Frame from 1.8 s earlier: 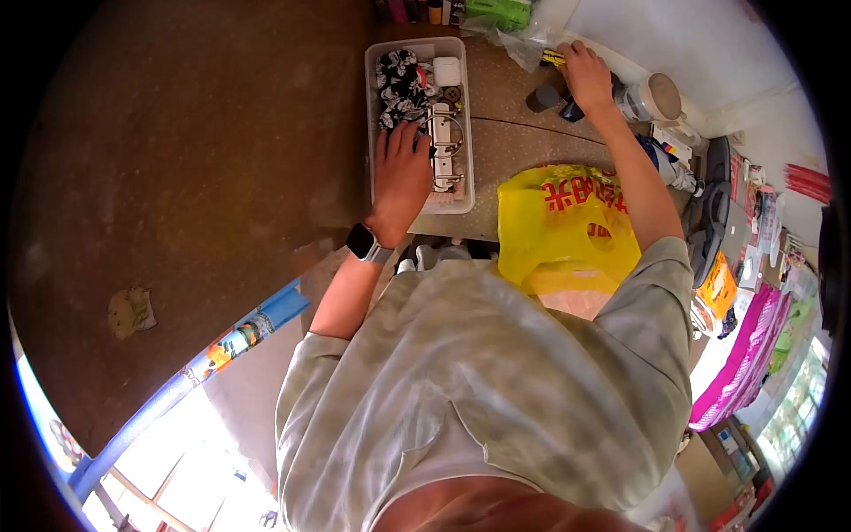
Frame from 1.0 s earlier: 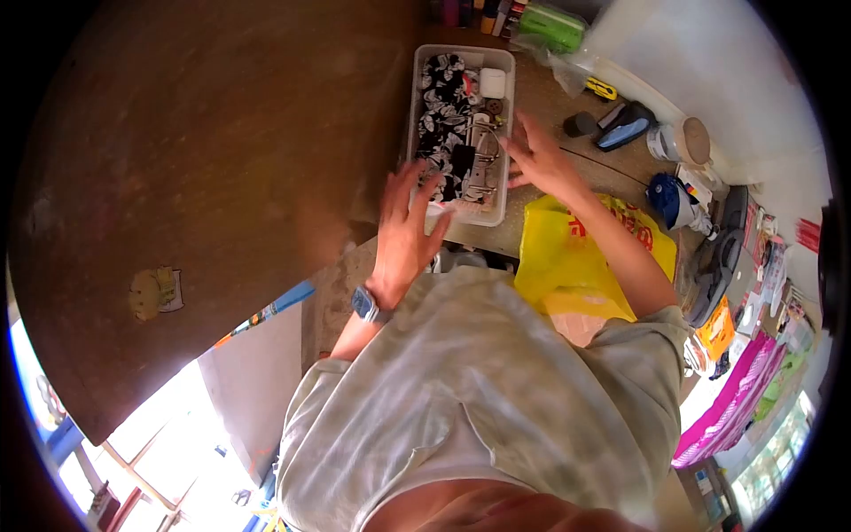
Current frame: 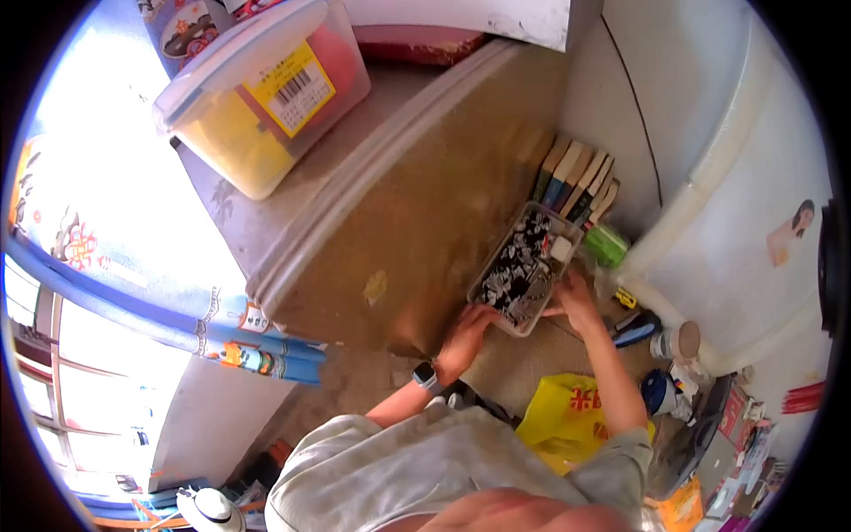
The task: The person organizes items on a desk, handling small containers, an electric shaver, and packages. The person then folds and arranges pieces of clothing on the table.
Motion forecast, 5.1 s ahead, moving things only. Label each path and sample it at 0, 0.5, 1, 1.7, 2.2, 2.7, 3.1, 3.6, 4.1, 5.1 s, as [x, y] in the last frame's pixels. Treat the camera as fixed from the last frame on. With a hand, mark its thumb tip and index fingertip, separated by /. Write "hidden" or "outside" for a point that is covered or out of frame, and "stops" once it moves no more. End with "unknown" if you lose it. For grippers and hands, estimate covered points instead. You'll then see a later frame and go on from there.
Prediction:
clear plastic storage bin: [525, 267] [495, 321] stops
yellow plastic bag: [565, 419] [565, 419] [559, 419] [558, 421] [559, 417] [535, 281] [508, 274] [505, 273] [500, 259] [522, 255]
left hand: [475, 331]/[496, 317] [512, 391]/[517, 381] [511, 415]/[518, 403] [540, 416]/[540, 401] [541, 402]/[543, 390] [498, 330]/[498, 310] [483, 317]/[476, 300] [502, 318]/[495, 287] [489, 310]/[484, 298] [520, 298]/[518, 287]
right hand: [554, 281]/[561, 262] [668, 432]/[675, 425] [602, 457]/[600, 456] [606, 425]/[606, 421] [608, 430]/[610, 422] [605, 223]/[621, 188] [512, 211]/[528, 177] [485, 235]/[506, 206] [487, 235]/[509, 213] [643, 350]/[658, 344]

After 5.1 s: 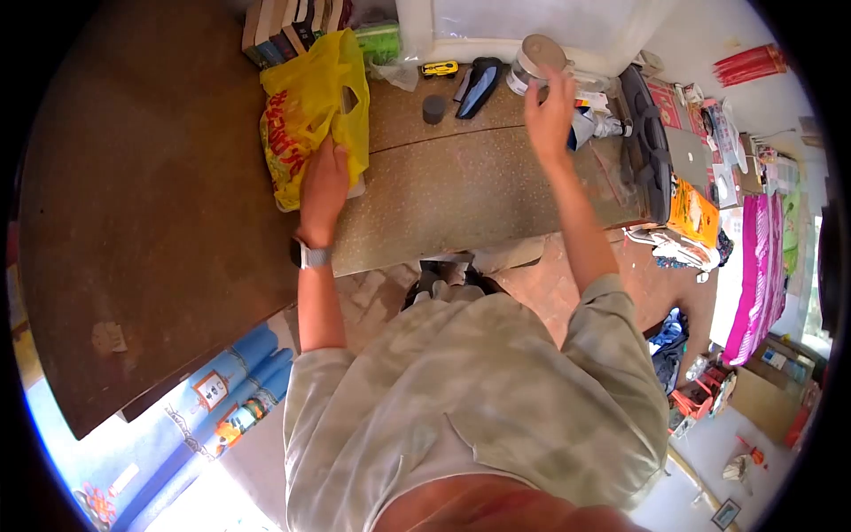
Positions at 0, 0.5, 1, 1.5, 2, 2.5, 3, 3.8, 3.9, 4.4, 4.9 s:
yellow plastic bag: [314, 113] [317, 133] stops
black and blue electric shaver: [479, 86] [484, 80] [488, 77] [495, 80] [496, 78] [499, 85] [496, 94] stops
orange panda tissue pack: [693, 214] [693, 214] [693, 214] [693, 214] [693, 214] [693, 214] [693, 214] [683, 207] [677, 207] [685, 204] [750, 241]
left hand: [343, 149]/[337, 141] [488, 120]/[484, 104] [507, 106]/[488, 85] [520, 100]/[487, 86] [517, 100]/[485, 76] [518, 106]/[490, 91] [569, 213]/[573, 212] [675, 207]/[674, 204] [662, 202]/[657, 202] [671, 206]/[655, 210] [751, 276]/[735, 240]
right hand: [531, 82]/[542, 65] [532, 70]/[543, 35] [524, 70]/[536, 30] [526, 70]/[536, 32] [529, 65]/[539, 31] [664, 321]/[644, 300] [602, 463]/[594, 452] [694, 223]/[681, 216] [694, 224]/[679, 217] [704, 220]/[702, 212] [760, 278]/[765, 262]

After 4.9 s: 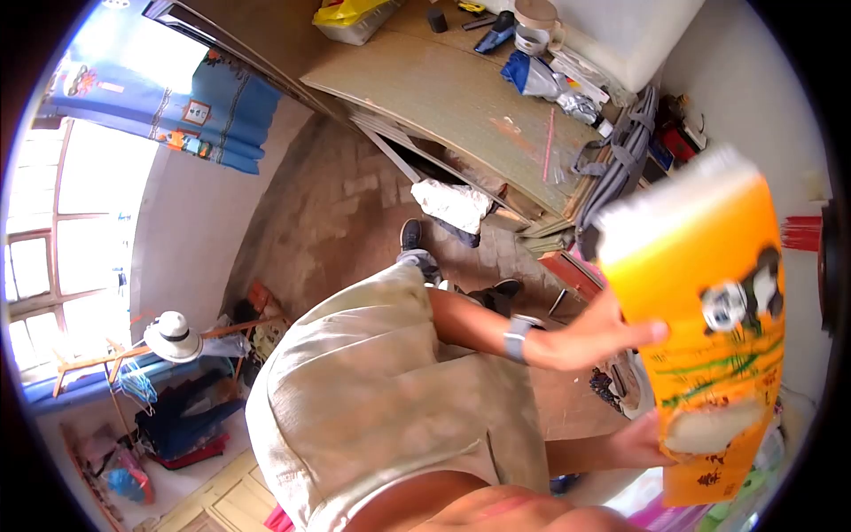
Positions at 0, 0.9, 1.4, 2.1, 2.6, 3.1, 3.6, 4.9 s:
orange panda tissue pack: [705, 332] [397, 85] [397, 84] [398, 96] stops
small dark cylindrical container: [437, 21] [437, 21] [437, 21] [440, 10] [442, 3] outside outside [455, 4]
left hand: [664, 331]/[670, 276] [308, 67]/[329, 71] [314, 73]/[325, 76] [434, 21]/[431, 1] [437, 12]/outside outside [450, 6]/outside [457, 9]/outside
right hand: [685, 428]/[708, 424] [407, 102]/[418, 108] [461, 104]/[492, 98] [455, 32]/[466, 25] [464, 10]/outside [474, 8]/[472, 1] [476, 8]/[476, 1] [464, 6]/[484, 0]

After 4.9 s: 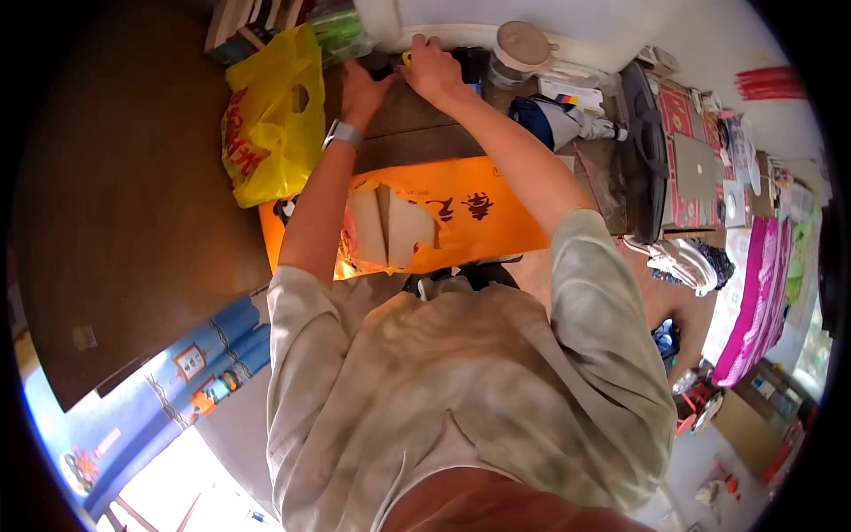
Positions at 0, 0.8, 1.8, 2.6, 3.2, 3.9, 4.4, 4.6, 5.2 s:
white medicine box with colored stripes: [572, 96] [574, 96] [630, 82] [583, 116] [599, 136] [593, 113] [585, 135] [584, 135] [575, 138]
blue and silver folded umbrella: [561, 124] [561, 124] [580, 107] [553, 104] [563, 107] stops
left hand: [388, 71]/[361, 61] [556, 122]/[554, 102] [559, 115]/[560, 94] [532, 115]/[516, 101] [583, 150]/[578, 132] [582, 109]/[582, 95] [578, 137]/[578, 121] [575, 156]/[577, 129] [467, 102]/[448, 101]
right hand: [406, 67]/[422, 45] [591, 108]/[602, 107] [661, 103]/[656, 96] [613, 118]/[617, 109] [619, 148]/[624, 129] [618, 111]/[617, 102] [603, 134]/[606, 115] [594, 150]/[600, 117] [578, 131]/[581, 109]

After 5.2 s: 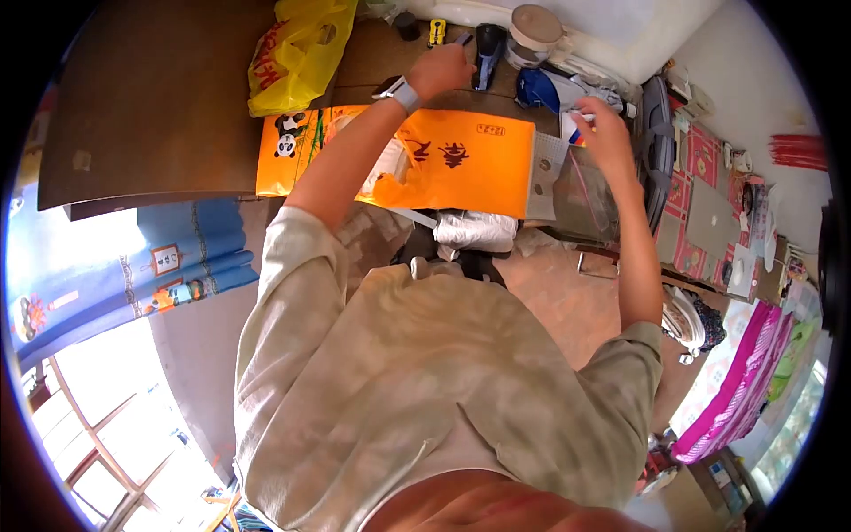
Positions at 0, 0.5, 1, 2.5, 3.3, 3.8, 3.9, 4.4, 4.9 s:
black and blue electric shaver: [487, 55] [493, 49] [485, 46] [493, 28] [491, 46] [489, 55] [490, 53] [476, 49] [482, 42]
slim gray case: [464, 41] [462, 40] [457, 40] hidden hidden hidden hidden [447, 36] hidden
white medicine box with colored stripes: [576, 128] [594, 132] stops
left hand: [475, 69]/[459, 66] [479, 64]/[477, 70] [447, 57]/[439, 54] [494, 40]/[492, 6] [499, 52]/[490, 28] [499, 59]/[493, 52] [501, 58]/[483, 51] [444, 59]/[439, 48] [468, 60]/[463, 47]
right hand: [577, 117]/[584, 97] [478, 70]/[505, 81] [469, 65]/[489, 95] [470, 56]/[490, 43] [491, 70]/[503, 68] [481, 81]/[502, 67] [478, 81]/[502, 56] [471, 73]/[489, 40] [470, 74]/[484, 39]

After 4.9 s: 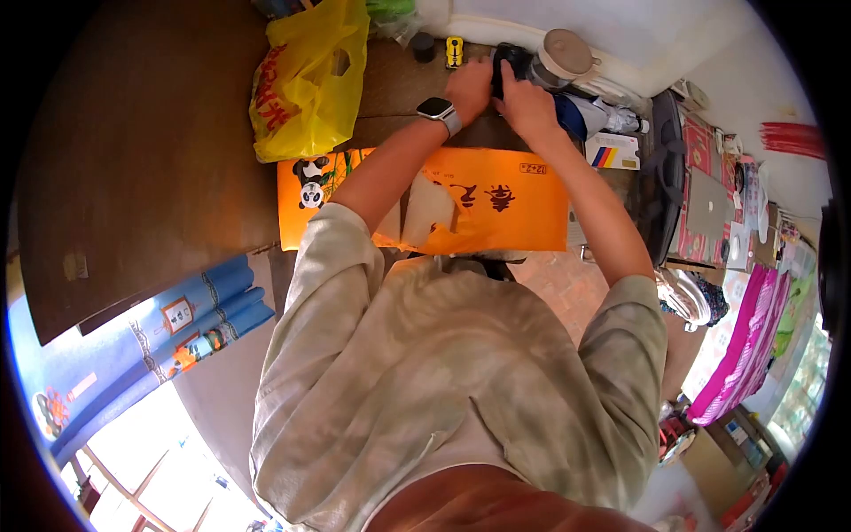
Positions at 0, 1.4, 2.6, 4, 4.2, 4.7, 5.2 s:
orange panda tissue pack: [423, 199] [423, 199] [421, 200] [498, 187] stops
small dark cylindrical container: [423, 47] [426, 44] [465, 43] stops
white medicine box with colored stripes: [613, 152] [613, 152] [613, 152] [613, 152] [613, 152] [606, 144] [677, 191]
left hand: [490, 84]/[483, 70] [448, 55]/[421, 41] [294, 223]/[277, 223] [436, 243]/[443, 238] [469, 230]/[477, 230] [480, 227]/[481, 224] [447, 209]/[467, 210]
right hand: [495, 100]/[507, 62] [529, 118]/[532, 103] [543, 175]/[558, 150] [627, 248]/[630, 236] [646, 211]/[653, 197] [620, 167]/[623, 130] [676, 217]/[699, 189]

